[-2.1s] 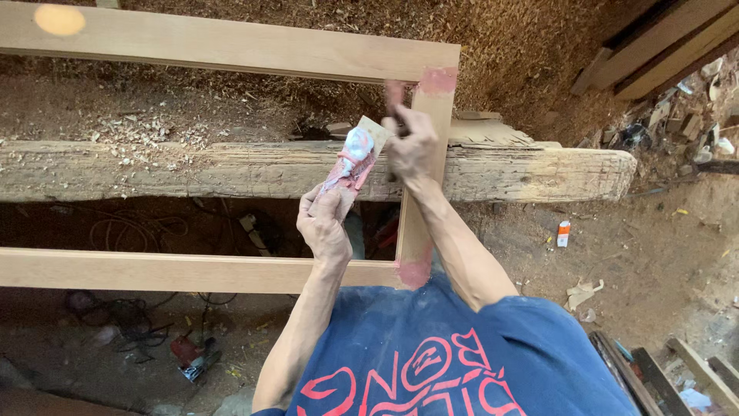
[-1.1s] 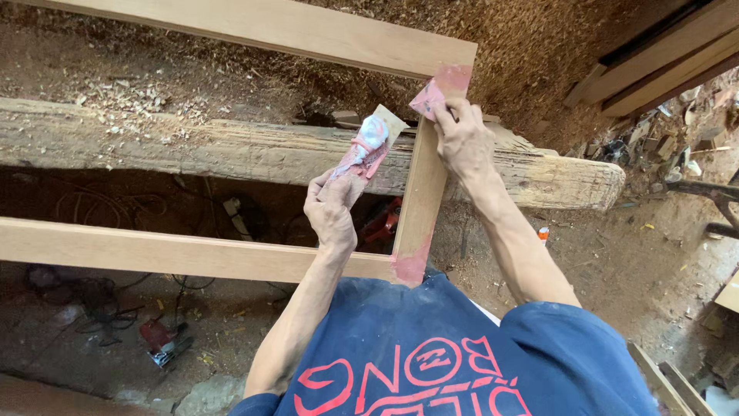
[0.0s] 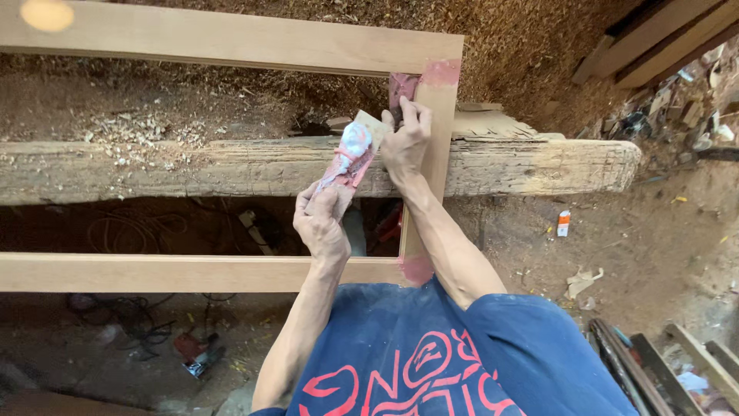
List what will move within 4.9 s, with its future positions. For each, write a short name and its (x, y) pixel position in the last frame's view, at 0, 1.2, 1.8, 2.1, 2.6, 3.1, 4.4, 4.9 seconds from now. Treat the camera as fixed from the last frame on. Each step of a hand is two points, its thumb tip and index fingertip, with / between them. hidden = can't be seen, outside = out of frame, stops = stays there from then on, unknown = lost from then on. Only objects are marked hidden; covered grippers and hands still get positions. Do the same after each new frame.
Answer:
small wooden mixing board with pink and white filler: (351, 161) (358, 167) (356, 158) (367, 153) (342, 145) (347, 145) (347, 133) (376, 150)
putty knife with dark handle: (400, 111) (408, 115) (427, 160) (385, 195) (398, 199) (392, 197) (385, 145) (365, 177)
left hand: (327, 190)/(321, 181) (337, 195)/(330, 186) (335, 191)/(330, 185) (347, 186)/(345, 178) (325, 177)/(318, 170) (330, 177)/(325, 171) (324, 174)/(329, 166) (353, 179)/(347, 169)
right hand: (386, 114)/(402, 97) (401, 117)/(414, 108) (422, 168)/(426, 154) (387, 203)/(389, 192) (401, 200)/(399, 194) (399, 198)/(387, 193) (390, 134)/(387, 134) (379, 151)/(375, 143)

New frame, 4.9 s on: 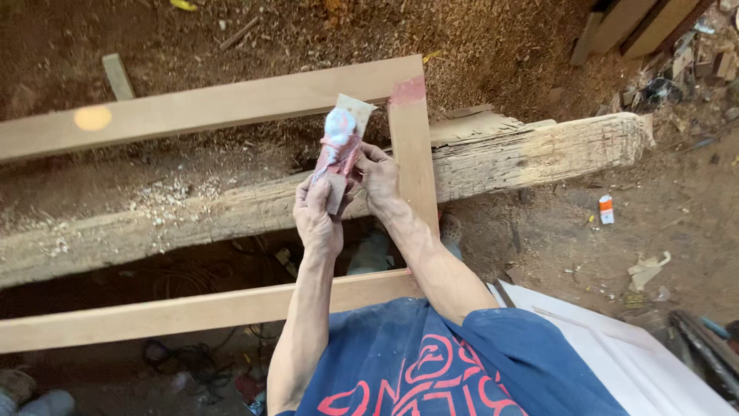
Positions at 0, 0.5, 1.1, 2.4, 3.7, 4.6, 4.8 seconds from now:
small wooden mixing board with pink and white filler: (339, 148) (345, 154) (354, 155) (347, 156) (332, 162) stops
putty knife with dark handle: (350, 179) (339, 163) (344, 161) (336, 163) (322, 171) stops
left hand: (321, 181)/(319, 174) (328, 185)/(324, 179) (334, 191)/(331, 184) (335, 188)/(331, 181) (324, 193)/(319, 189) stops
right hand: (355, 149)/(352, 144) (361, 121)/(402, 101) (354, 126)/(375, 96) (383, 158)/(387, 131) (373, 132)/(404, 90) (375, 133)/(420, 89) (371, 129)/(392, 92)

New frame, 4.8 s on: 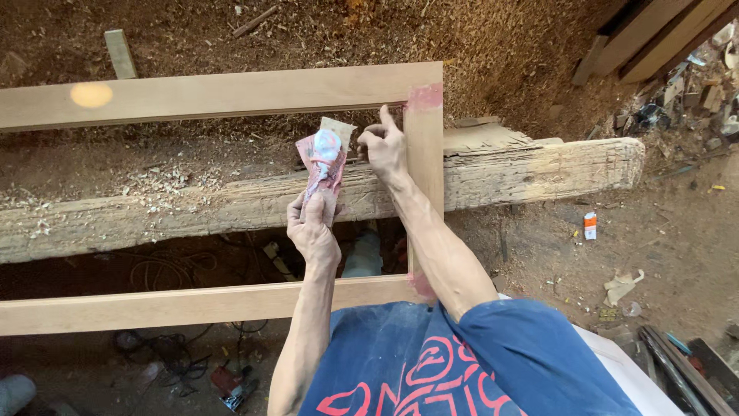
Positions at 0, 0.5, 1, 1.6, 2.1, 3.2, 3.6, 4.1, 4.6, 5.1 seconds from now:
small wooden mixing board with pink and white filler: (327, 165) (332, 167) (339, 167) (349, 164) (335, 198) (303, 193) (312, 192) stops
putty knife with dark handle: (316, 172) (320, 175) (327, 174) (347, 178) (360, 164) (361, 143) (359, 142) (360, 147) (350, 151) (346, 139)
left hand: (313, 196)/(309, 191) (319, 198)/(314, 194) (325, 197)/(320, 192) (330, 198)/(329, 193) (317, 226)/(317, 217) (286, 223)/(288, 218) (293, 222)/(294, 214) stops
right hand: (364, 135)/(387, 102) (372, 144)/(397, 108) (379, 153)/(408, 113) (367, 167)/(348, 175) (356, 171)/(358, 164) (357, 152)/(356, 132) (356, 150)/(358, 131) (355, 154)/(358, 136) (352, 155)/(351, 143) (341, 145)/(345, 131)

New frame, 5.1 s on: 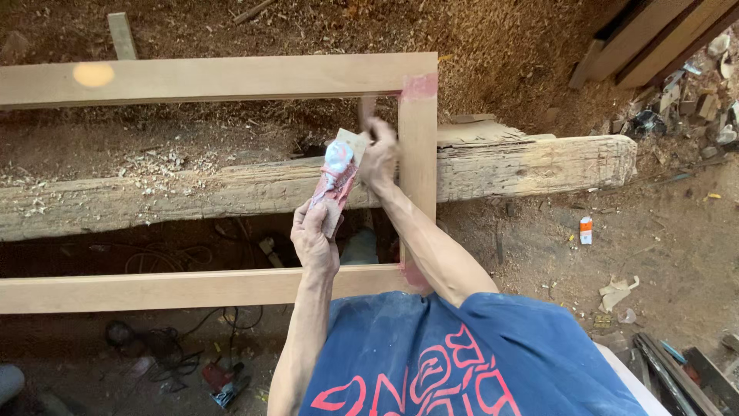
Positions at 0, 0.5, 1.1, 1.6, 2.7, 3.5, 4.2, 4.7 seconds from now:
small wooden mixing board with pink and white filler: (336, 178) (331, 167) (324, 167) (329, 165) (335, 153) (336, 147) (341, 149) (339, 152)
putty knife with dark handle: (368, 126) (421, 103) (408, 149) (374, 194) (416, 94) (414, 88) (419, 85) (426, 77)
left hand: (318, 206)/(316, 199) (315, 198)/(313, 191) (310, 197)/(309, 189) (316, 199)/(313, 189) (321, 185)/(317, 180) (322, 179)/(317, 174) (327, 179)/(323, 175) (327, 181)/(322, 178)
right hand: (364, 131)/(367, 118) (428, 116)/(418, 94) (405, 155)/(409, 153) (383, 205)/(371, 191) (415, 107)/(405, 86) (420, 96)/(410, 88) (423, 95)/(417, 89) (432, 87)/(410, 67)

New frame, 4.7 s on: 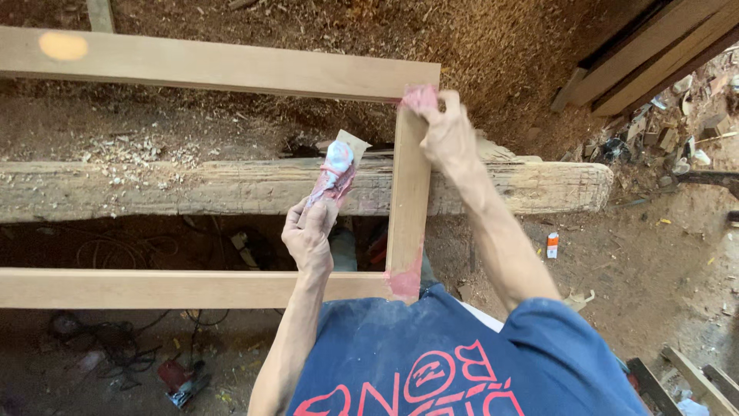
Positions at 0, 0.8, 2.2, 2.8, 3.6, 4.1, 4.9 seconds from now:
small wooden mixing board with pink and white filler: (335, 174) (284, 195) outside outside outside outside outside
putty knife with dark handle: (430, 117) (385, 130) outside outside outside outside outside
left hand: (318, 203)/(313, 197) (284, 225)/(284, 220) outside outside outside outside outside
right hand: (434, 128)/(416, 104) (383, 141)/(375, 128) outside outside outside outside outside

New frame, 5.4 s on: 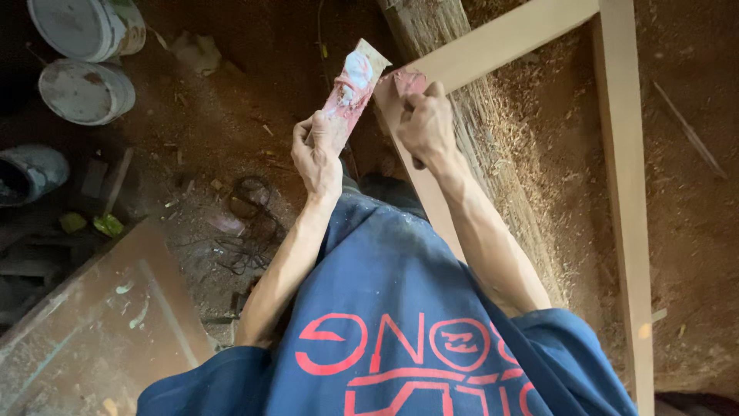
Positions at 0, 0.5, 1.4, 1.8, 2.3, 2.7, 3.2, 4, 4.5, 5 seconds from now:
small wooden mixing board with pink and white filler: (350, 94) (346, 96) (349, 91) (350, 90) (346, 94) (345, 93) (342, 92) (323, 97) (366, 77) (521, 144)
putty knife with dark handle: (412, 109) (409, 117) (408, 130) (408, 143) (414, 114) (405, 115) (401, 135) (438, 95) (415, 121) (510, 189)
left hand: (318, 119)/(324, 123) (313, 119)/(321, 121) (315, 113)/(321, 116) (314, 110)/(320, 115) (311, 115)/(319, 117) (310, 114)/(319, 118) (308, 112)/(315, 118) (291, 111)/(295, 115) (332, 93)/(339, 98) (475, 150)/(476, 148)
right hand: (414, 116)/(406, 111) (408, 130)/(405, 118) (407, 142)/(402, 136) (404, 149)/(403, 137) (411, 115)/(414, 105) (398, 125)/(399, 117) (397, 133)/(393, 124) (436, 112)/(425, 84) (414, 115)/(411, 119) (494, 194)/(522, 188)

